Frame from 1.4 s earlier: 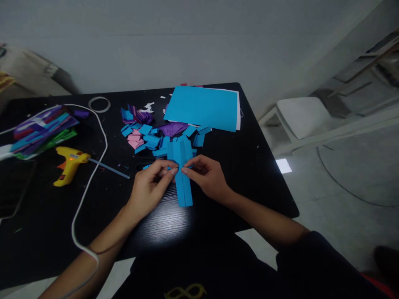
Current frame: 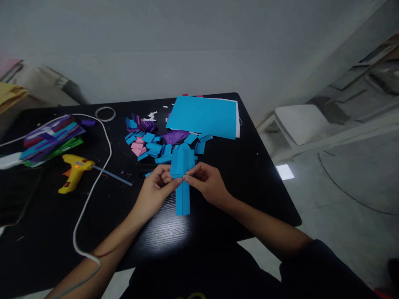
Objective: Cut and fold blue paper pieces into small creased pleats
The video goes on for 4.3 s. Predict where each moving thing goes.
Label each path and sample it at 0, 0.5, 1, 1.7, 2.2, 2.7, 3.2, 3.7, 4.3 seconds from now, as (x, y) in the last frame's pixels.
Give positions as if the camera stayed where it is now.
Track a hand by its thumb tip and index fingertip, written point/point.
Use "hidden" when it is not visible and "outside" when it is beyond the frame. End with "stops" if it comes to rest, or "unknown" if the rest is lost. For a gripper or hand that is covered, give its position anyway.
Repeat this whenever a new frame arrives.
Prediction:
left hand: (183, 178)/(177, 173) (186, 180)/(179, 184) (188, 179)/(177, 185) (187, 182)/(171, 189) (185, 177)/(173, 186) (187, 178)/(182, 186) (186, 178)/(177, 189) (183, 175)/(177, 187) (187, 180)/(184, 186)
right hand: (183, 178)/(189, 177) (183, 178)/(191, 157) (185, 174)/(186, 170) (184, 175)/(185, 171) (181, 180)/(181, 173) (183, 176)/(185, 172) (182, 178)/(184, 175) (189, 165)/(196, 160) (182, 176)/(185, 177)

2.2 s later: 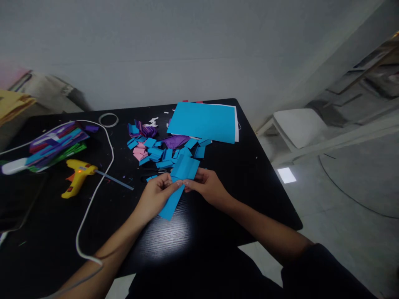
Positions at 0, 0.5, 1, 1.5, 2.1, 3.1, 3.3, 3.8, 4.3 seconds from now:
left hand: (185, 181)/(174, 190) (187, 182)/(182, 190) (187, 182)/(178, 193) (183, 179)/(178, 191) (187, 184)/(184, 190) (184, 181)/(177, 189) stops
right hand: (182, 184)/(181, 178) (184, 180)/(186, 176) (183, 182)/(185, 179) (190, 169)/(196, 164) (183, 180)/(185, 181) (183, 183)/(187, 179) stops

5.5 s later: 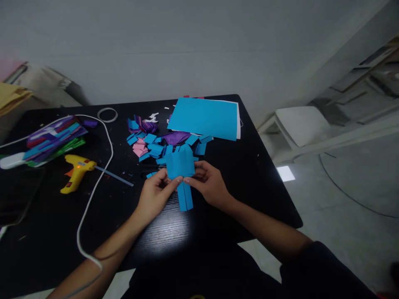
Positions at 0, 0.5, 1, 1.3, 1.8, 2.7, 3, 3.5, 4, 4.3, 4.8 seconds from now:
creased blue paper strip: (182, 177) (184, 176) (185, 178) (186, 178) (186, 177) (183, 177) (181, 177) (182, 178) (178, 177) (180, 178) (178, 189)
right hand: (184, 181)/(187, 168) (185, 178)/(182, 178) (184, 179)/(184, 179) (184, 178)/(185, 180) (184, 177)/(184, 181) (183, 176)/(187, 184) (183, 177)/(187, 186) (184, 175)/(189, 186) (187, 171)/(186, 182) (183, 179)/(186, 183) (189, 180)/(185, 180)

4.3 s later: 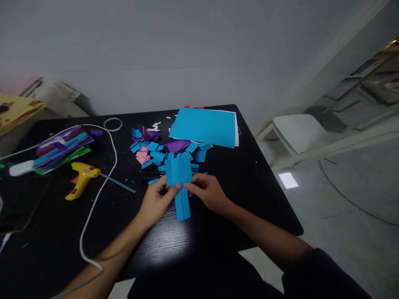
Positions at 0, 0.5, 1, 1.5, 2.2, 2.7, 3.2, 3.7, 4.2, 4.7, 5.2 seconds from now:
creased blue paper strip: (181, 184) (179, 195) (181, 183) (184, 182) (184, 181) (184, 181) (180, 182) (181, 178) (178, 181) (175, 180) (182, 178)
left hand: (182, 185)/(181, 187) (181, 190)/(181, 187) (167, 175)/(171, 167) (182, 186)/(179, 188) (182, 184)/(181, 185) (182, 184)/(181, 185) (182, 185)/(180, 190) (179, 181)/(176, 185) (184, 185)/(179, 182) (178, 182)/(177, 184) (181, 182)/(178, 186)
right hand: (184, 186)/(187, 189) (189, 186)/(185, 186) (185, 185)/(188, 175) (184, 185)/(187, 184) (184, 185)/(185, 185) (185, 185)/(185, 185) (185, 186)/(185, 188) (187, 183)/(187, 183) (185, 185)/(185, 188) (188, 185)/(188, 187) (185, 184)/(188, 184)

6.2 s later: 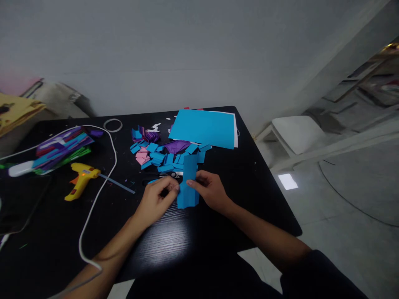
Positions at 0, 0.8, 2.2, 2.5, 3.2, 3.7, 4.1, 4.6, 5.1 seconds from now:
creased blue paper strip: (189, 181) (188, 187) (179, 178) (177, 178) (172, 177) (172, 177) (174, 180) (181, 185) (180, 189)
left hand: (178, 187)/(177, 193) (174, 185)/(178, 184) (178, 185)/(174, 192) (176, 183)/(172, 189) (175, 179)/(172, 192) (175, 179)/(171, 191) (178, 183)/(176, 179) (184, 190)/(179, 182) (184, 189)/(180, 176)
right hand: (185, 183)/(189, 184) (190, 179)/(190, 173) (182, 197)/(184, 179) (183, 193)/(183, 178) (183, 191)/(182, 178) (186, 185)/(183, 177) (184, 194)/(182, 186) (186, 184)/(190, 171) (185, 189)/(185, 183)

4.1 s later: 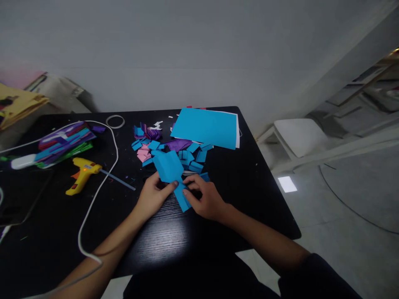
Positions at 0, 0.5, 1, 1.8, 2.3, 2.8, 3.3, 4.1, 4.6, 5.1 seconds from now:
creased blue paper strip: (175, 179) (182, 183) (181, 187) (180, 190) (181, 190) (181, 191) (181, 191) (180, 190) stops
left hand: (179, 181)/(176, 177) (185, 188)/(180, 181) (185, 187)/(181, 175) (182, 187)/(183, 186) (182, 189)/(184, 189) (182, 191)/(184, 191) (183, 190)/(185, 190) (182, 186)/(183, 186) stops
right hand: (184, 192)/(183, 185) (187, 183)/(191, 170) (186, 187)/(186, 182) (184, 188)/(194, 179) (184, 186)/(194, 180) (184, 187)/(193, 181) (185, 190)/(193, 182) (186, 188)/(190, 186) (187, 193)/(182, 191) (188, 193)/(183, 188)

